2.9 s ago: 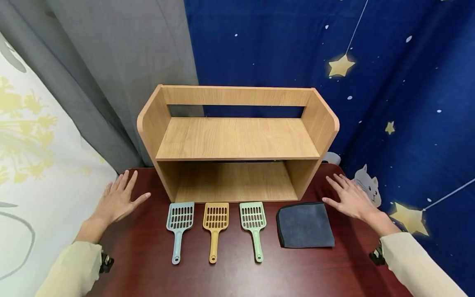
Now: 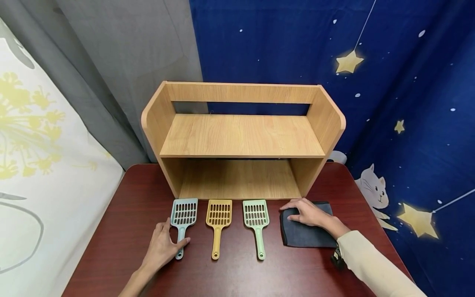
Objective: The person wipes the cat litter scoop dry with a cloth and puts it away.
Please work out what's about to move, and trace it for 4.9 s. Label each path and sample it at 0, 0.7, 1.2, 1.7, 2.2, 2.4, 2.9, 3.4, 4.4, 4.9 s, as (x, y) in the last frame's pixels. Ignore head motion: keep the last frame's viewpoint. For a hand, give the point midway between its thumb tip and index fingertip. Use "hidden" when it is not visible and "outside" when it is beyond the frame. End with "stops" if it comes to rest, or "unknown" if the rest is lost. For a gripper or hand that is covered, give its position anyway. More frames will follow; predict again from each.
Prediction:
light blue litter scoop: (183, 220) (185, 217) (185, 216) (187, 211) (200, 201) (206, 199) (222, 200) (237, 200) (246, 201) (251, 198)
dark gray folded cloth: (308, 225) (310, 224) (310, 220) (305, 215) (301, 211) (300, 209) (294, 199) (289, 193) (267, 197) (275, 199)
left hand: (172, 230) (170, 232) (168, 231) (170, 224) (181, 212) (187, 209) (203, 205) (216, 204) (240, 201) (236, 200)
right hand: (280, 215) (288, 204) (294, 197) (297, 192) (297, 190) (298, 189) (295, 185) (288, 180) (243, 189) (259, 187)

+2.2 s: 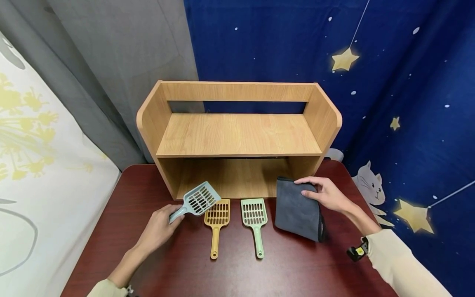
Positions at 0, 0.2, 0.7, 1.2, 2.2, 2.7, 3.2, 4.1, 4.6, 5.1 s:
light blue litter scoop: (197, 201) (204, 199) (220, 199) (235, 199) (244, 200) (248, 197) (244, 197) (247, 197) (248, 199) (255, 201)
dark gray folded cloth: (299, 210) (298, 207) (292, 197) (287, 192) (265, 196) (273, 197) (268, 195) (280, 190) (276, 186) (254, 182)
left hand: (179, 212) (185, 209) (201, 205) (214, 204) (238, 201) (233, 200) (238, 199) (226, 199) (227, 201) (234, 203)
right hand: (295, 188) (296, 187) (293, 183) (285, 178) (241, 188) (257, 186) (244, 187) (278, 181) (274, 178) (254, 180)

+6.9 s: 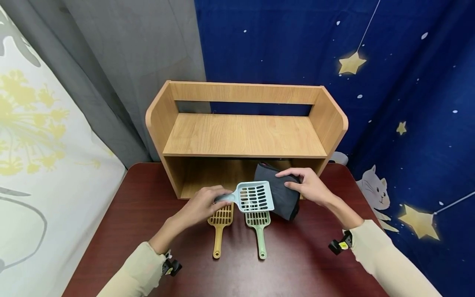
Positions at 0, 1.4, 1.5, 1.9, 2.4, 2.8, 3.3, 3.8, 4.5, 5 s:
light blue litter scoop: (249, 196) (258, 183) (257, 184) (253, 188) (260, 185) (258, 187) (249, 191) (242, 190) (241, 183) (249, 182)
dark gray folded cloth: (279, 191) (254, 206) (255, 206) (279, 190) (256, 204) (261, 206) (278, 196) (280, 192) (273, 197) (263, 204)
left hand: (227, 200) (237, 192) (236, 193) (232, 196) (239, 194) (236, 195) (228, 198) (221, 197) (221, 190) (235, 190)
right hand: (276, 181) (266, 188) (267, 186) (281, 174) (268, 186) (272, 185) (281, 182) (284, 184) (275, 194) (255, 201)

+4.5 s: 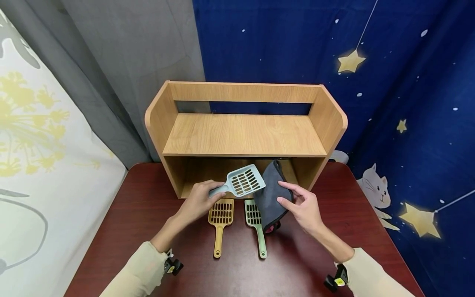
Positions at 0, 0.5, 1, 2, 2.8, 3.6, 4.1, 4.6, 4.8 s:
light blue litter scoop: (240, 182) (249, 181) (249, 183) (247, 182) (239, 186) (229, 148) (217, 130) (212, 125) (213, 126)
dark gray folded cloth: (272, 196) (263, 203) (267, 201) (257, 206) (276, 208) (275, 209) (285, 205) (296, 205) (301, 205)
left hand: (221, 190) (234, 189) (231, 190) (232, 190) (217, 195) (207, 157) (199, 140) (197, 133) (198, 133)
right hand: (274, 193) (254, 200) (263, 194) (252, 199) (275, 200) (277, 201) (287, 198) (299, 198) (304, 197)

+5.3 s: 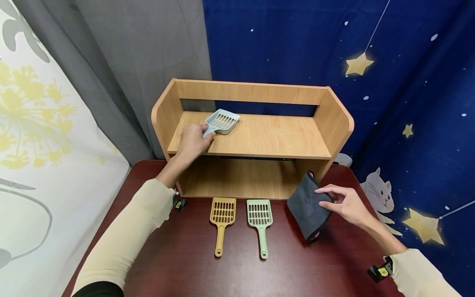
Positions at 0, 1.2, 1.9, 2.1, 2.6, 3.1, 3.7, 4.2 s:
left hand: (207, 129) (219, 138) (210, 150) (209, 166) (208, 203) (213, 218) (213, 222) (210, 227)

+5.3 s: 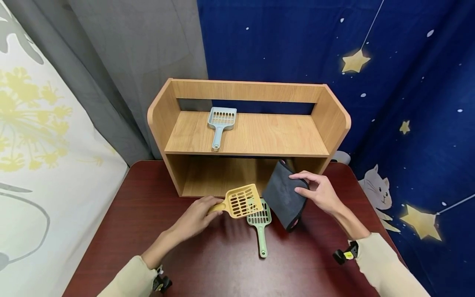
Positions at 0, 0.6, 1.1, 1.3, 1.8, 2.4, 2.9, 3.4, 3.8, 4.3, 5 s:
yellow litter scoop: (237, 203) (251, 202) (254, 203) (258, 203) (250, 201) (254, 202) (242, 201) (248, 196) (254, 188) (248, 191) (254, 187)
dark gray folded cloth: (286, 196) (277, 187) (267, 183) (259, 182) (264, 182) (252, 180) (276, 191) (275, 190) (258, 206) (274, 191) (253, 207)
left hand: (219, 208) (230, 204) (234, 202) (238, 203) (231, 201) (235, 202) (223, 201) (228, 200) (234, 196) (229, 197) (235, 196)
right hand: (289, 185) (278, 177) (265, 179) (257, 179) (263, 178) (252, 178) (272, 178) (276, 176) (267, 185) (275, 178) (263, 189)

